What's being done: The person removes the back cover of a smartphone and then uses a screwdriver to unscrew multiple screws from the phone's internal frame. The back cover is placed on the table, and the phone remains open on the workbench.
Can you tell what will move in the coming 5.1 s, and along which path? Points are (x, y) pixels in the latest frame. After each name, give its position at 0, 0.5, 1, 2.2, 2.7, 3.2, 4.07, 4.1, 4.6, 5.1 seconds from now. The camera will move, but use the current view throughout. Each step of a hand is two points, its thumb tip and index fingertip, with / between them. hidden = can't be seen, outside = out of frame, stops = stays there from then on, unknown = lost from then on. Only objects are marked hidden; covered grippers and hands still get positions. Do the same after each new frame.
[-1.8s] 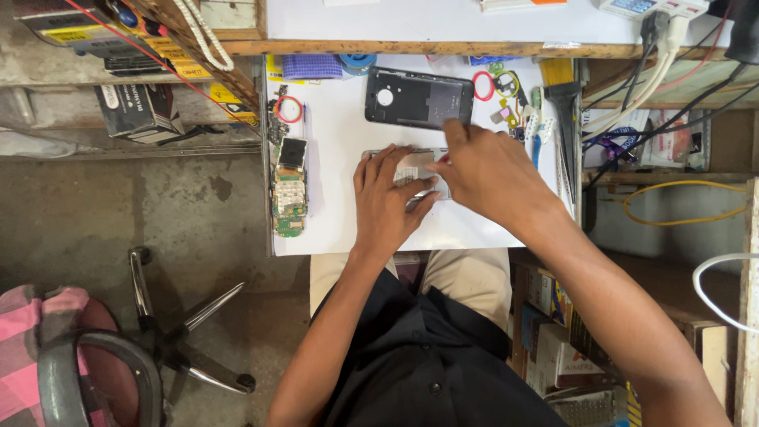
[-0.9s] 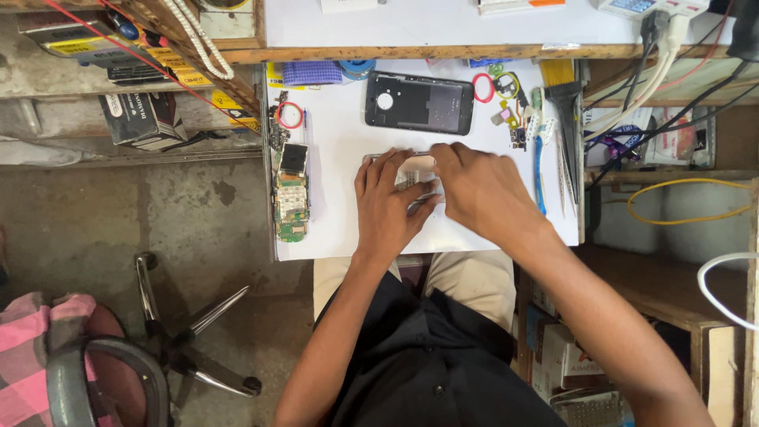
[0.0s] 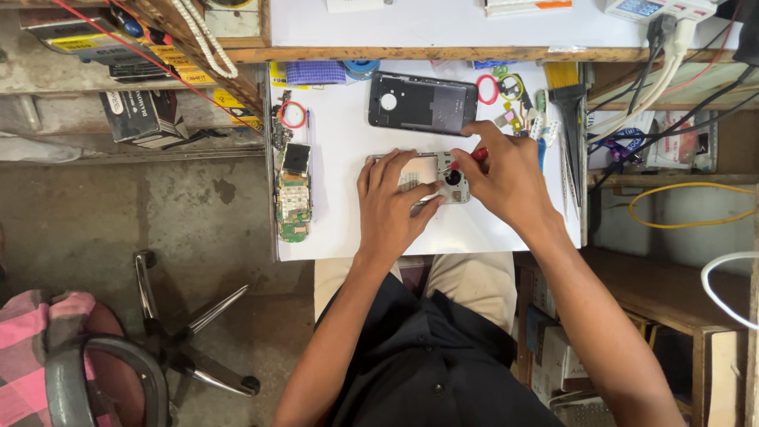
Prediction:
red precision screwdriver: (477, 155) (496, 148) (486, 148) (485, 154) (490, 160) (494, 172) (479, 181) (478, 181) (469, 184) (469, 184)
opened silver smartphone body: (417, 178) (417, 179) (416, 179) (417, 180) (418, 184) (414, 194) (408, 195) (407, 195) (400, 190) (401, 190)
left hand: (442, 201)/(438, 188) (440, 201)/(436, 188) (439, 201)/(436, 187) (439, 204)/(435, 189) (441, 210)/(435, 181) (426, 224)/(380, 172) (390, 208)/(361, 200) (390, 208)/(361, 200) (389, 210)/(356, 175) (387, 192)/(361, 179)
right hand: (457, 156)/(468, 133) (486, 146)/(517, 121) (478, 147)/(508, 122) (473, 152)/(506, 124) (484, 153)/(516, 135) (486, 166)/(518, 151) (474, 175)/(503, 156) (473, 175)/(502, 156) (462, 180)/(491, 159) (465, 177)/(493, 158)

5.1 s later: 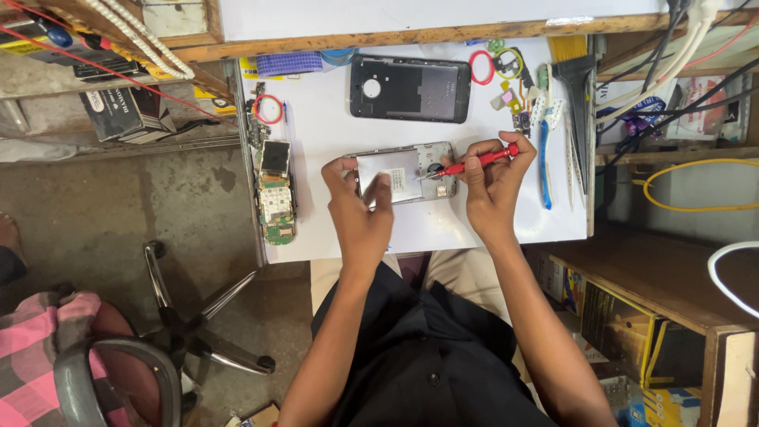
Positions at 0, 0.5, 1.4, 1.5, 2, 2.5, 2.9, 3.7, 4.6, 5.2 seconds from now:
red precision screwdriver: (472, 164) (474, 163) (481, 156) (480, 157) (483, 155) (465, 160) (461, 159) (452, 156) (512, 129) (486, 138)
opened silver smartphone body: (400, 174) (399, 175) (401, 177) (403, 177) (404, 176) (408, 173) (414, 171) stops
left hand: (385, 177)/(357, 164) (375, 179)/(350, 174) (374, 180)/(351, 180) (375, 180)/(353, 178) (379, 179)/(355, 176) (384, 175)/(361, 174) (392, 169)/(369, 175) (398, 166)/(375, 175) (397, 167)/(375, 174) (392, 171)/(372, 181)
right hand: (468, 156)/(498, 134) (470, 156)/(501, 134) (474, 152)/(507, 133) (472, 152)/(506, 133) (476, 151)/(510, 132) (445, 163)/(467, 147) (429, 150)/(446, 150) (461, 165)/(455, 136) (513, 125)/(531, 93) (487, 135)/(512, 114)

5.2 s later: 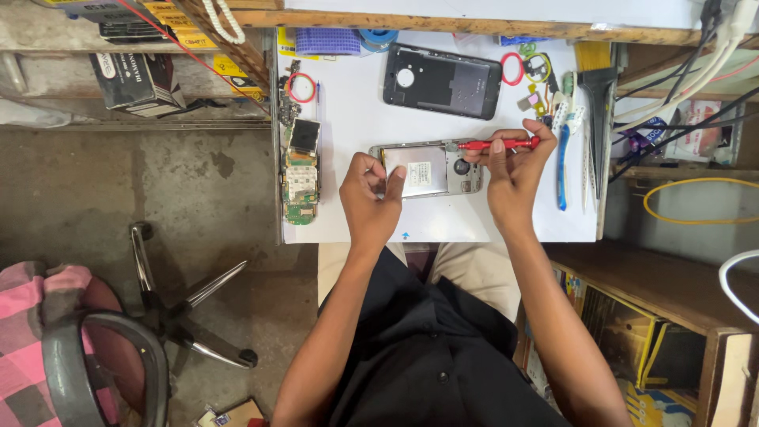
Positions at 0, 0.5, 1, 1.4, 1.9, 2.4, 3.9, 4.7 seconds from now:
red precision screwdriver: (495, 145) (493, 145) (504, 146) (534, 148) (550, 160) (530, 135) hidden (499, 133)
left hand: (401, 168)/(382, 177) (398, 167)/(380, 173) (408, 174)/(390, 172) (454, 197)/(426, 153) (454, 208)/(430, 163) (470, 207)/(463, 168) (476, 200)/(469, 162) (477, 193)/(470, 157)
right hand: (496, 142)/(521, 123) (497, 142)/(521, 124) (506, 142)/(533, 124) (538, 141)/(575, 122) (553, 151)/(590, 138) (531, 129)/(568, 113) (476, 128)/(495, 130) (502, 139)/(500, 101)

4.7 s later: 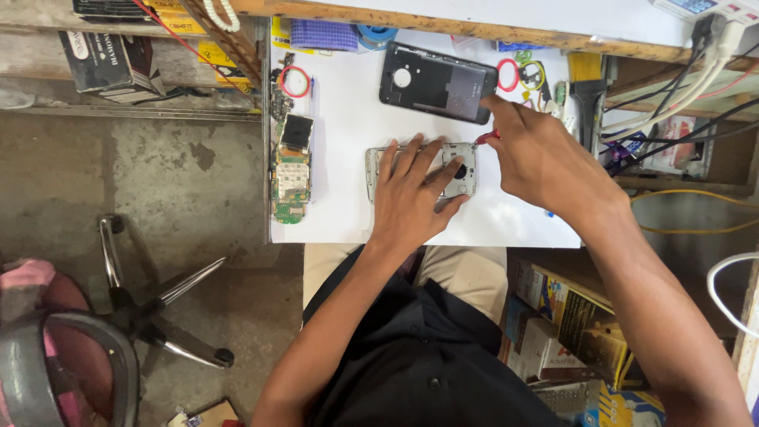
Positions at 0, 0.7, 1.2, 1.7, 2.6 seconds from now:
right hand: (492, 144)/(490, 106) (481, 147)/(486, 109) (485, 141)/(483, 111) (474, 142)/(478, 123) (482, 145)/(485, 109)

